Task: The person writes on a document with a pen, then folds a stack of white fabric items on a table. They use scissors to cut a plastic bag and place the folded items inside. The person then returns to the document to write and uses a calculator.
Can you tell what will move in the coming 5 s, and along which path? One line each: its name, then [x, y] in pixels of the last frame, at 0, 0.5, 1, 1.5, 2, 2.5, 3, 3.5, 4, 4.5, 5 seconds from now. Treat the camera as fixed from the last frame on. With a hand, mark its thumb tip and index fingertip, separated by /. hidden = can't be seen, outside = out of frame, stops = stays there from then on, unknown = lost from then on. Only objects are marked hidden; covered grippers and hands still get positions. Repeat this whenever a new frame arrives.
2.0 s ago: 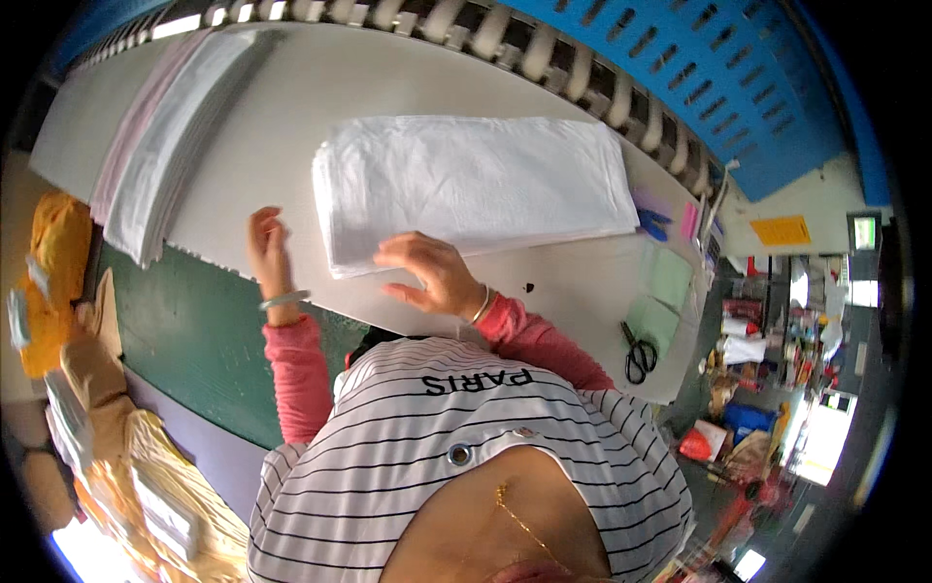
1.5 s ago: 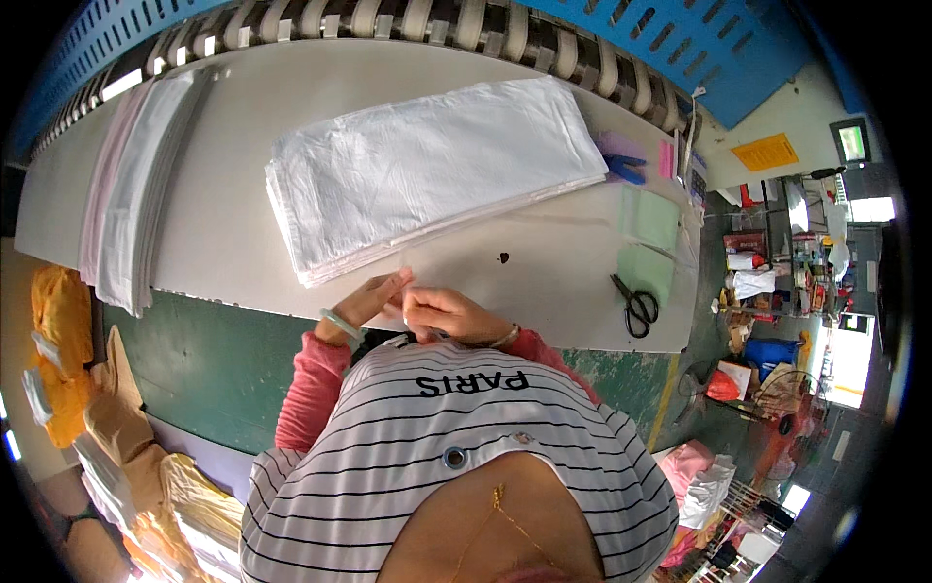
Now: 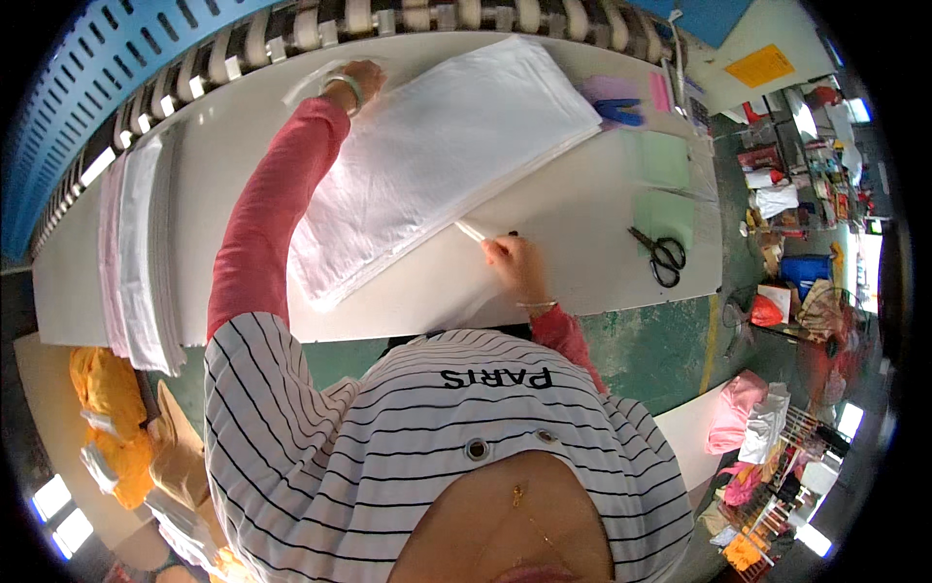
thin white tying strip: [470, 230] [502, 227] [469, 219] [474, 225] [481, 215] [461, 209] [461, 229] [492, 211] [478, 208] [464, 201] [470, 211]
left hand: [384, 81]/[374, 91] [484, 207]/[478, 202] [464, 217]/[472, 212] [468, 209]/[471, 214] [478, 223]/[480, 221] [449, 215]/[443, 211] [471, 206]/[482, 206] [479, 210]/[481, 210] [477, 188]/[467, 188] [470, 189]/[462, 187] [471, 214]/[462, 208]
right hand: [487, 243]/[493, 259] [539, 229]/[530, 243] [497, 201]/[490, 205] [489, 233]/[486, 238] [484, 204]/[482, 229] [511, 195]/[509, 204] [465, 219]/[483, 184] [535, 194]/[522, 183] [477, 211]/[489, 202] [477, 210]/[474, 203] [473, 200]/[475, 203]

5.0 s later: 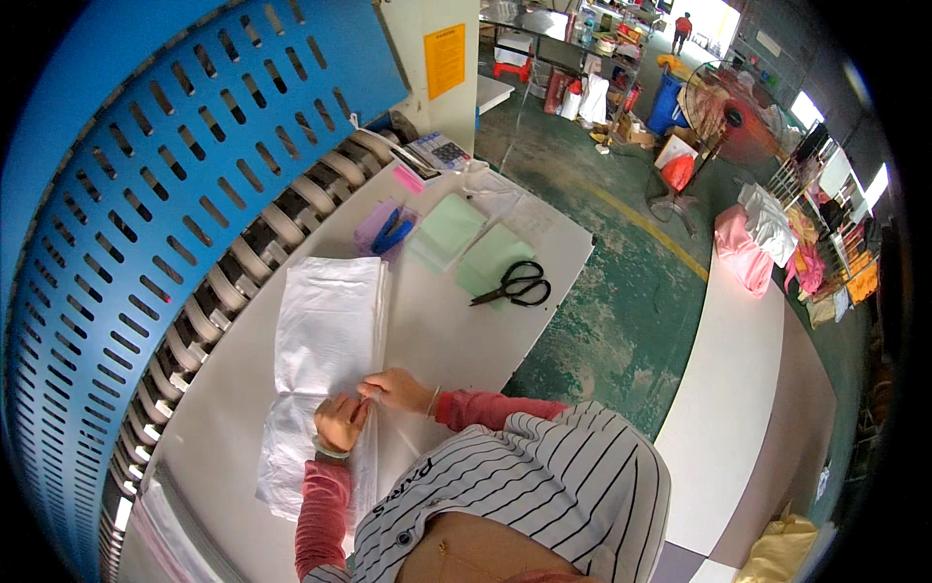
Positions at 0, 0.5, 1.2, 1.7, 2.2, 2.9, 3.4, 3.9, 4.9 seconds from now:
thin white tying strip: [364, 402] [367, 398] [381, 401] [383, 415] [380, 404] [459, 362] [460, 377] [466, 360] [479, 323]
black scissors: [514, 287] [514, 287] [507, 288] [472, 318] [401, 383] [498, 323] [501, 299] [509, 298] [509, 298]
left hand: [365, 405]/[356, 407] [357, 413]/[350, 409] [423, 429]/[417, 425] [440, 411]/[438, 411] [466, 387]/[459, 386] [458, 375]/[449, 370] [471, 350]/[457, 342] [497, 279]/[486, 264] [533, 241]/[519, 231]
right hand: [361, 394]/[366, 392] [408, 368]/[396, 360] [527, 295]/[521, 277] [493, 334]/[489, 305] [426, 383]/[420, 362] [497, 332]/[509, 322] [521, 311]/[517, 301] [556, 265]/[550, 257] [568, 210]/[560, 211]

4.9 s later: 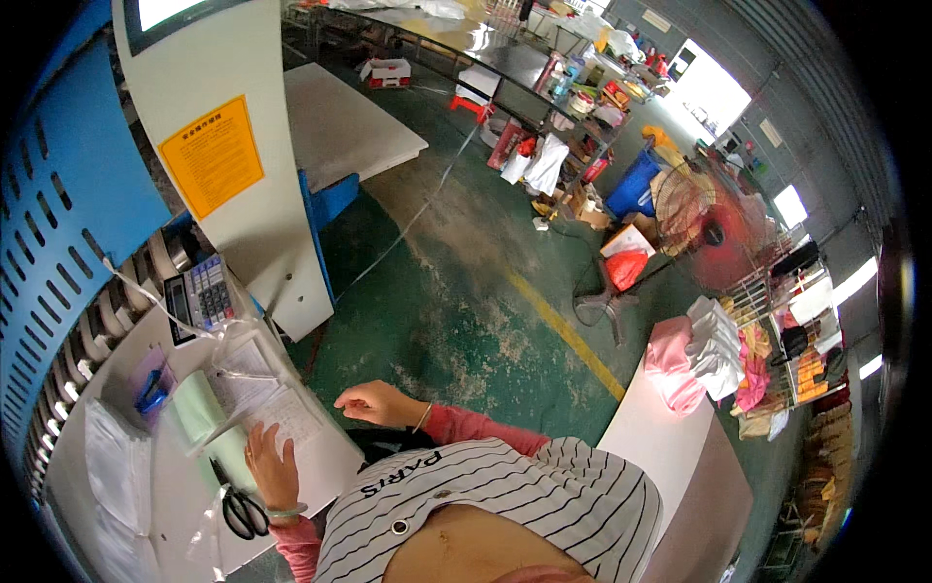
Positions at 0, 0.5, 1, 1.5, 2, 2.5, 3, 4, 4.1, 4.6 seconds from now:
pen with white ribbon tether: hidden [243, 380] [242, 367] [228, 310] [237, 329] [247, 307] [243, 307] [252, 252] [245, 265] [224, 315]
white printed paper card: hidden hidden hidden [242, 373] [246, 381] [236, 351] [248, 356] [221, 297] [226, 326] hidden
left hand: [289, 444]/[275, 428] [301, 478]/[281, 472] [288, 432]/[271, 426] [268, 396]/[247, 402] [223, 417]/[227, 417] [214, 431]/[220, 425] [243, 419]/[206, 425] [262, 405]/[243, 400] [246, 413]/[228, 412] [287, 395]/[265, 389]
right hand: [347, 413]/[341, 406] [304, 375]/[296, 369] [261, 372]/[261, 357] [236, 324]/[249, 332] [252, 358]/[251, 339] [259, 322]/[263, 316] [262, 320]/[262, 316] [255, 276]/[258, 271] [250, 287]/[253, 284] [231, 334]/[238, 336]

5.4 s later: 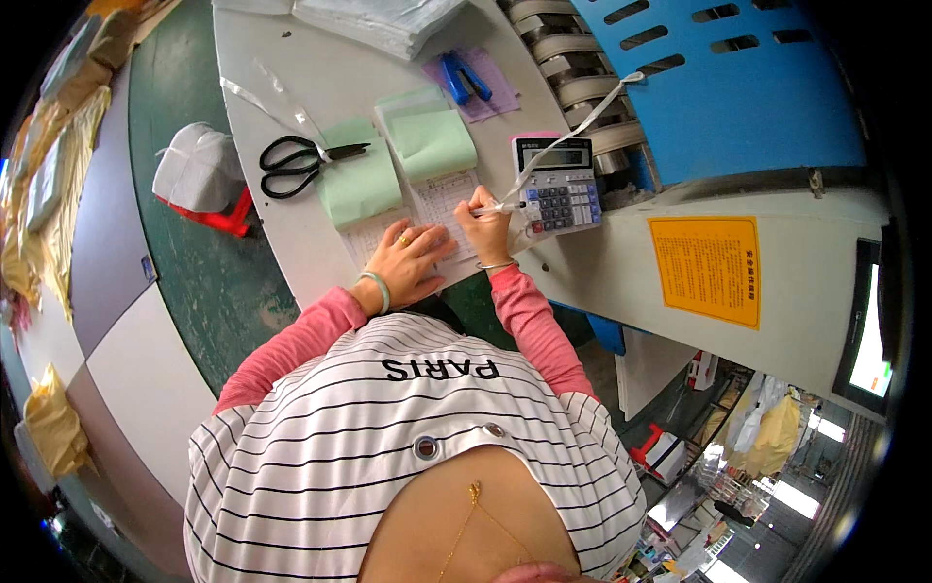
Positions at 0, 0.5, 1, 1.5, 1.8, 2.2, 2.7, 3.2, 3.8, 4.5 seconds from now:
pen with white ribbon tether: [492, 210] [488, 213] [501, 208] [490, 188] [488, 188] [491, 189] [493, 190] [495, 190] [509, 187] [489, 195]
right hand: [458, 202]/[474, 212] [456, 205]/[472, 214] [464, 200]/[481, 210] [459, 179]/[474, 189] [456, 181]/[471, 190] [461, 178]/[475, 190] [466, 178]/[477, 190] [467, 178]/[477, 188] [475, 177]/[486, 189] [459, 186]/[473, 196]

